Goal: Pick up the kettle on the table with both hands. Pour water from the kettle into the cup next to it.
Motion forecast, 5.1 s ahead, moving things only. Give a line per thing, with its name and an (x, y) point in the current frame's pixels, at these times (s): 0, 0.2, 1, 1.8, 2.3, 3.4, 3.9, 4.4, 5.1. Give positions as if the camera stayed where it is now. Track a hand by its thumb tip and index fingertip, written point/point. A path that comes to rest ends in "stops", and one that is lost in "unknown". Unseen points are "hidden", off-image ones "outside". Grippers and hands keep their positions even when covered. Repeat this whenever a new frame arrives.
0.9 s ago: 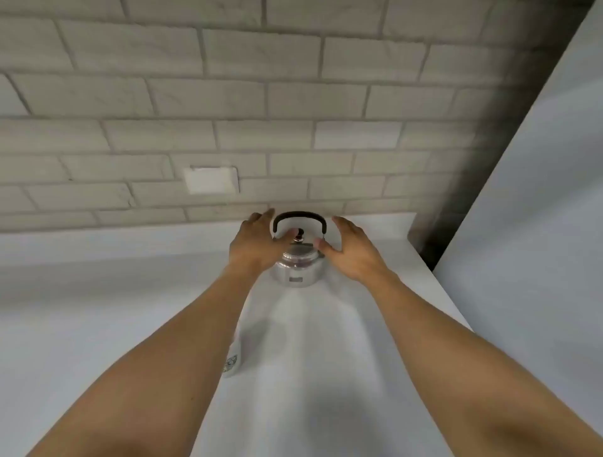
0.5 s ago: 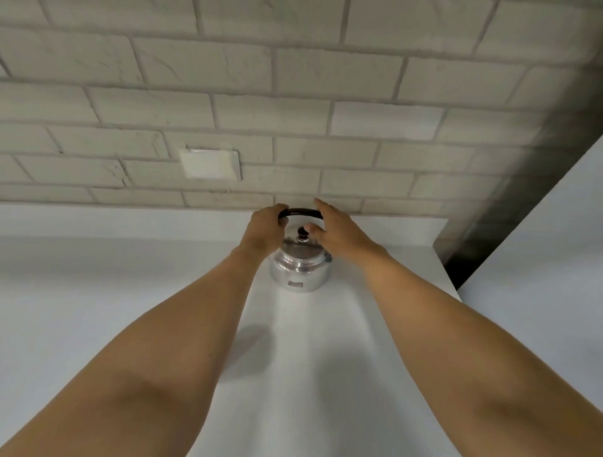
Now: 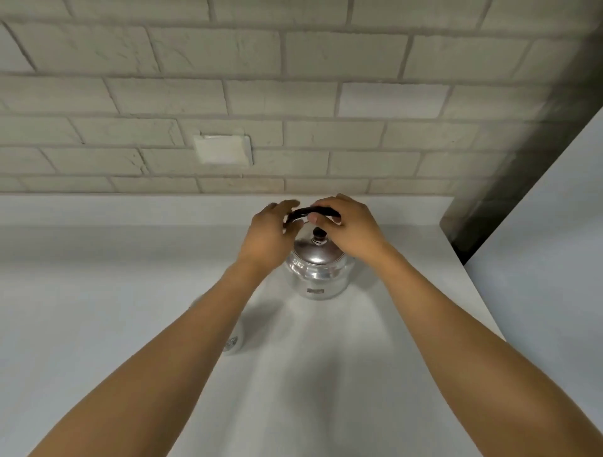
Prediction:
silver kettle with black handle: (318, 263) (322, 290) (300, 334) (296, 312) (297, 308) (299, 299) (298, 296) (298, 291) (292, 293)
left hand: (299, 220)/(297, 205) (306, 280)/(302, 261) (307, 342)/(278, 287) (295, 315)/(266, 272) (286, 308)/(263, 269) (280, 302)/(261, 263) (275, 301)/(256, 264) (275, 302)/(252, 263) (265, 304)/(243, 266)
right hand: (313, 214)/(310, 210) (315, 235)/(313, 227) (261, 277)/(261, 254) (208, 272)/(203, 247) (195, 267)/(187, 246) (186, 264)/(184, 247) (183, 263)/(185, 246) (185, 262)/(186, 246) (180, 263)/(178, 249)

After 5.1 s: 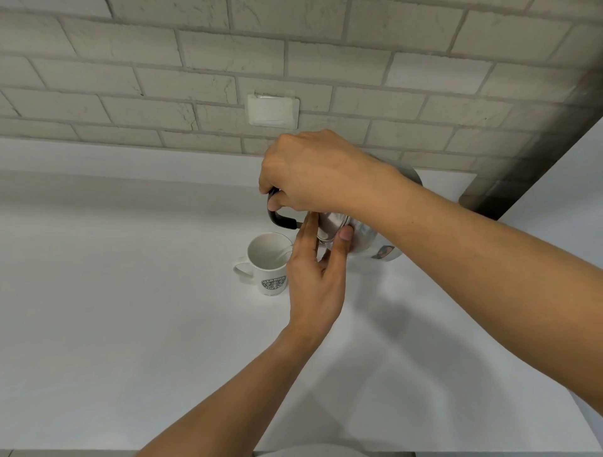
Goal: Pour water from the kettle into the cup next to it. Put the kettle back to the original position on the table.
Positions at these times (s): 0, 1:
silver kettle with black handle: (363, 222) (363, 237)
left hand: (345, 226)/(321, 198) (334, 195)/(337, 184)
right hand: (270, 191)/(265, 181) (362, 190)/(364, 174)

